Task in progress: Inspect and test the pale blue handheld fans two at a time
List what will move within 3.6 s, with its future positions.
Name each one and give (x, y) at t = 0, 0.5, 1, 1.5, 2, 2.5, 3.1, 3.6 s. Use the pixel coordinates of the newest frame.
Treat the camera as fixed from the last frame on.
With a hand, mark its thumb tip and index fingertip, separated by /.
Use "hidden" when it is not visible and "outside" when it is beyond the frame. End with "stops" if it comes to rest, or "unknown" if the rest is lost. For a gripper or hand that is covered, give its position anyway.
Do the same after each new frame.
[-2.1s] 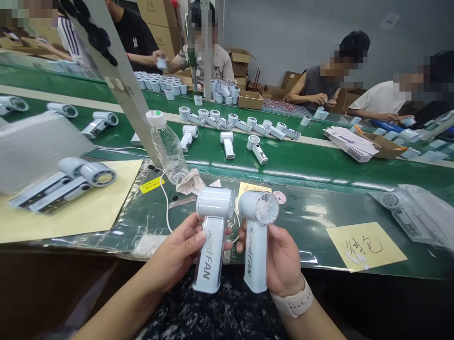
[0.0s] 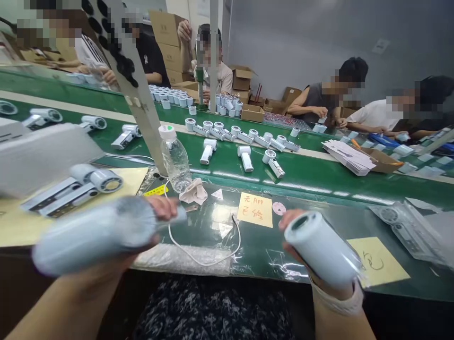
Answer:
pale blue handheld fan: (164, 234) (210, 229) (227, 234) (349, 203) (388, 227) stops
pale blue handheld fan: (301, 243) (274, 236) (252, 238) (362, 204) (404, 225) stops
pale blue handheld fan: (273, 163) (273, 163) (273, 163) (273, 163) (273, 163) (248, 145) (187, 226) (174, 217)
pale blue handheld fan: (245, 158) (245, 158) (245, 158) (245, 158) (245, 158) (237, 148) (168, 231) (150, 229)
white charging cable: (202, 263) (202, 263) (202, 263) (202, 263) (202, 263) (202, 263) (202, 263) (185, 307)

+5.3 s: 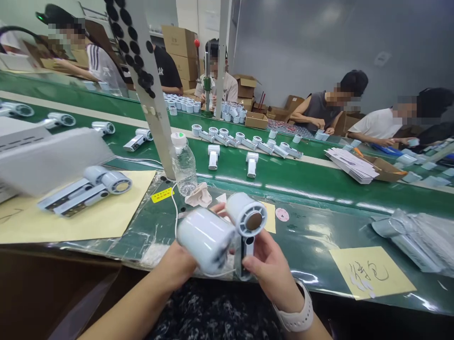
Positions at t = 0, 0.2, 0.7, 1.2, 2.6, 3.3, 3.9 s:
pale blue handheld fan: (247, 230) (255, 231) (253, 235) (257, 237) (249, 237) (250, 251) (263, 255)
pale blue handheld fan: hidden (216, 223) (221, 231) (218, 233) (213, 229) (214, 250) (223, 245)
right hand: (239, 254)/(236, 227) (254, 247)/(248, 229) (247, 253)/(247, 229) (252, 248)/(248, 234) (254, 235)/(242, 240) (261, 238)/(247, 243) (268, 241)/(254, 239)

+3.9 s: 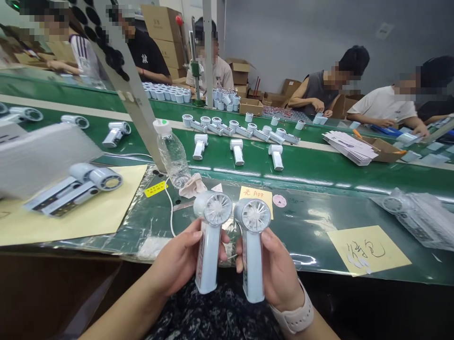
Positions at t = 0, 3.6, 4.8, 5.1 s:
pale blue handheld fan: (276, 157) (245, 164) (186, 198) (177, 197)
pale blue handheld fan: (237, 151) (232, 179) (167, 218) (154, 216)
white charging cable: (172, 223) (172, 223) (183, 292) (182, 285)
left hand: (206, 231)/(219, 228) (209, 220)/(214, 209) (129, 221)/(185, 218) (115, 216)/(174, 216)
right hand: (261, 229)/(247, 228) (241, 194)/(241, 188) (189, 258)/(201, 271) (192, 260)/(201, 272)

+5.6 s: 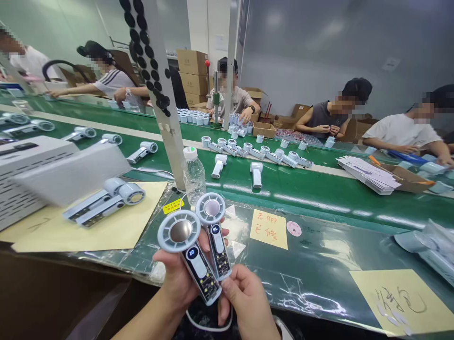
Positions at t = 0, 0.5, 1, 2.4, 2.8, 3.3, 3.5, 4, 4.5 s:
pale blue handheld fan: (216, 232) (225, 213) (263, 250) (259, 260) (260, 259) (270, 255) (267, 251) (290, 252) (267, 259)
pale blue handheld fan: (192, 253) (218, 258) (217, 248) (218, 253) (218, 255) (210, 228) (213, 224) (219, 226) (221, 226)
white charging cable: (206, 329) (188, 245) stops
left hand: (160, 259)/(205, 253) (212, 267)/(222, 243) (225, 266)/(230, 242) (226, 262)/(232, 248) (225, 262)/(232, 249) (226, 240)/(217, 233) (228, 241)/(219, 232) (231, 244)/(224, 237) (230, 238)/(222, 229)
right hand: (221, 274)/(221, 290) (242, 261)/(240, 234) (261, 265)/(253, 251) (263, 265)/(248, 264) (263, 264)/(250, 263) (272, 260)/(258, 257) (271, 261)/(257, 254) (267, 261)/(267, 263) (279, 256)/(261, 254)

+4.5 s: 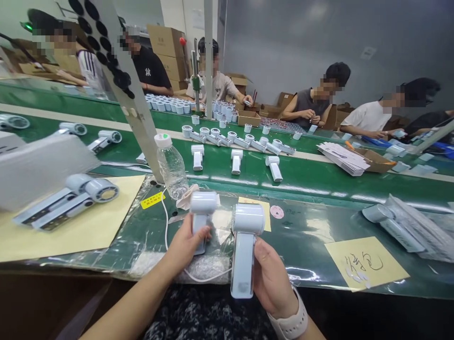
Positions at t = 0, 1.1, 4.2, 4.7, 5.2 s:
pale blue handheld fan: (245, 244) (255, 248) (367, 220) stops
pale blue handheld fan: (202, 217) (216, 245) hidden (189, 219) (170, 219)
pale blue handheld fan: (274, 167) (274, 167) (281, 161) (247, 173) (197, 198)
pale blue handheld fan: (236, 161) (236, 161) (262, 163) (233, 178) hidden
left hand: (211, 228)/(204, 220) (215, 243)/(226, 229) unknown
right hand: (257, 239)/(240, 240) (265, 238)/(253, 230) (270, 169)/(274, 167) (244, 196)/(248, 192) (220, 234)/(218, 224)

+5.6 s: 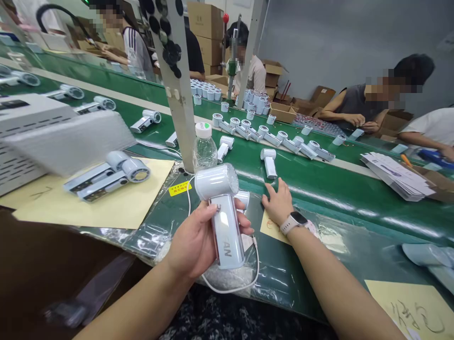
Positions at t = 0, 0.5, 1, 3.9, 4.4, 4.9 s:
pale blue handheld fan: (223, 212) (219, 204) (253, 244) hidden hidden hidden
pale blue handheld fan: (242, 201) (242, 201) hidden hidden hidden (242, 221)
pale blue handheld fan: hidden hidden (222, 220) hidden hidden (210, 238)
pale blue handheld fan: (269, 161) (272, 169) (269, 204) hidden (260, 214) (260, 214)
left hand: (224, 202)/(238, 201) (220, 195)/(226, 185) (251, 219)/(280, 233) unknown
right hand: (265, 195)/(264, 184) (266, 183)/(267, 178) (268, 235)/(262, 221) unknown

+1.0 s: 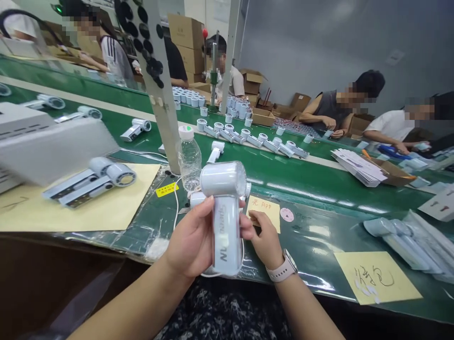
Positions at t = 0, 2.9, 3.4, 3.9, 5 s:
pale blue handheld fan: (199, 199) hidden hidden (191, 217) (195, 226)
pale blue handheld fan: (245, 194) hidden (238, 202) stops
white charging cable: (204, 275) hidden hidden hidden (194, 307)

